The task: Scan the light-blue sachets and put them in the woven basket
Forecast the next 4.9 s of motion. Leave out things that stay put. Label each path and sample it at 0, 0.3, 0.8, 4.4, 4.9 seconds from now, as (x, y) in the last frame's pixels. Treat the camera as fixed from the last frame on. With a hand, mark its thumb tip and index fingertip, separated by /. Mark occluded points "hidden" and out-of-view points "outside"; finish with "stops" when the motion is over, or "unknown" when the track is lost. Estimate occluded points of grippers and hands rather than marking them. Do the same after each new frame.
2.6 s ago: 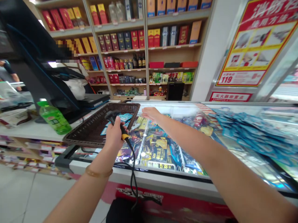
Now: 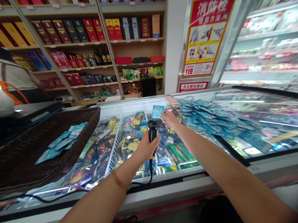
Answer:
black and yellow barcode scanner: (153, 130) (153, 130) (154, 130) (143, 129) (143, 129)
left hand: (162, 136)/(156, 137) (161, 137)/(156, 137) (163, 137)/(156, 138) (151, 130)/(147, 132) (151, 131)/(146, 133)

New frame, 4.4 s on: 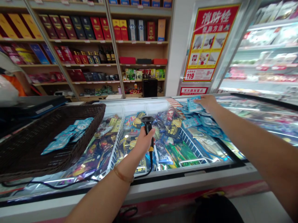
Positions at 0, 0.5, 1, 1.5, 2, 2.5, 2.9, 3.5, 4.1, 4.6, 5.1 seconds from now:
black and yellow barcode scanner: (149, 126) (148, 127) (151, 128) (151, 128) (152, 129) (153, 128) (148, 127) (56, 135) (137, 121) (146, 125) (149, 127)
light-blue sachet: hidden (153, 115) (156, 115) (152, 116) (154, 113) (155, 112) (155, 112) (85, 123) hidden hidden hidden
light-blue sachet: (190, 123) (190, 123) (190, 123) (190, 123) (190, 123) (190, 123) (190, 123) (190, 123) hidden hidden (166, 119)
left hand: (156, 128)/(151, 130) (156, 128)/(151, 130) (161, 133)/(154, 133) (161, 132)/(153, 133) (161, 135)/(154, 134) (160, 136)/(155, 134) (155, 128)/(150, 131) (66, 126)/(66, 132) (143, 118)/(139, 123) (152, 125)/(148, 129) (157, 127)/(152, 130)

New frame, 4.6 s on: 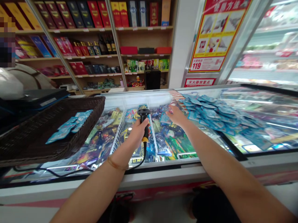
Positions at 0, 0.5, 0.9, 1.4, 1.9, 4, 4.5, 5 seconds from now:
black and yellow barcode scanner: (144, 117) (146, 120) (149, 119) (152, 120) (143, 117) (148, 118) (150, 117) (151, 117)
light-blue sachet: hidden (165, 111) (157, 103) (158, 103) (153, 108) hidden hidden hidden
light-blue sachet: hidden hidden hidden hidden hidden (183, 98) (158, 105) (157, 104)
left hand: (150, 117)/(146, 122) (154, 119)/(149, 123) (158, 126)/(151, 125) (160, 129)/(154, 127) (150, 117)/(146, 123) (155, 118)/(150, 122) (159, 122)/(152, 123) (159, 123)/(152, 124)
right hand: (165, 113)/(167, 109) (163, 111)/(168, 108) (158, 101)/(159, 103) (160, 101)/(159, 102) (154, 104)/(156, 106) (178, 94)/(184, 94) (158, 100)/(160, 105) (158, 100)/(159, 104)

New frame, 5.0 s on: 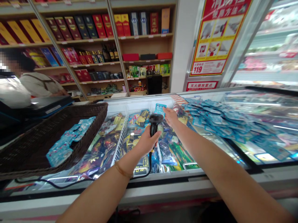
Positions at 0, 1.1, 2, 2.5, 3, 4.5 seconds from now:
black and yellow barcode scanner: (155, 125) (148, 125) (87, 121) (143, 120) (142, 123) (150, 125)
left hand: (163, 131)/(156, 132) (157, 125)/(151, 130) (98, 114)/(94, 122) (153, 120)/(146, 124) (152, 124)/(146, 128) (160, 131)/(154, 132)
right hand: (161, 105)/(162, 110) (158, 109)/(160, 111) (120, 111)/(120, 108) (175, 105)/(172, 103) (189, 106)/(187, 107) (158, 110)/(161, 108)

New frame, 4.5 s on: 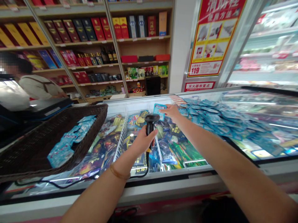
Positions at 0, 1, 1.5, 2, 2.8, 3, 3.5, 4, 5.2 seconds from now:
black and yellow barcode scanner: (150, 125) (153, 126) (126, 117) (68, 129) (140, 122) (142, 125) (145, 126) (150, 127) (152, 126)
light-blue sachet: (160, 111) (158, 110) (147, 114) hidden hidden hidden hidden hidden hidden
light-blue sachet: hidden (171, 116) (171, 116) (171, 116) (162, 115) (162, 117) (163, 113) hidden (161, 109)
left hand: (160, 130)/(154, 132) (160, 132)/(154, 133) (135, 114)/(133, 122) (75, 119)/(74, 128) (148, 120)/(144, 127) (150, 124)/(146, 131) (154, 127)/(149, 132) (158, 130)/(152, 134) (160, 132)/(154, 135)
right hand: (157, 111)/(161, 108) (159, 105)/(160, 108) (148, 109)/(150, 110) (101, 108)/(103, 108) (160, 114)/(162, 114) (158, 116)/(162, 111) (161, 118)/(164, 108) unknown

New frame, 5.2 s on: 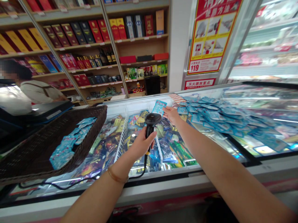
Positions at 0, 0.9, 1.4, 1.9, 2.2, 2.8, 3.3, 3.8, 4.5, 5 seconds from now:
black and yellow barcode scanner: (151, 125) (101, 118) (51, 135) (125, 118) (140, 121) (145, 124) (150, 126) (156, 127) (158, 127) (149, 125)
light-blue sachet: (159, 108) (143, 111) hidden hidden hidden hidden hidden hidden hidden hidden
light-blue sachet: (182, 110) (182, 110) (181, 110) (181, 111) (180, 111) (163, 115) (166, 108) (164, 105) (162, 107) (159, 112)
left hand: (158, 131)/(153, 134) (109, 113)/(109, 121) (60, 126)/(63, 135) (132, 114)/(131, 122) (148, 119)/(145, 125) (152, 124)/(149, 129) (157, 127)/(153, 132) (164, 133)/(157, 136) (165, 134)/(159, 137) (157, 126)/(152, 130)
right hand: (160, 107)/(161, 109) (149, 111)/(149, 110) (96, 111)/(99, 110) (168, 115)/(171, 110) (168, 116)/(172, 113) (160, 118)/(167, 113) (167, 107)/(167, 108) (163, 106)/(165, 107) (163, 107)/(168, 109) (159, 113)/(163, 112)

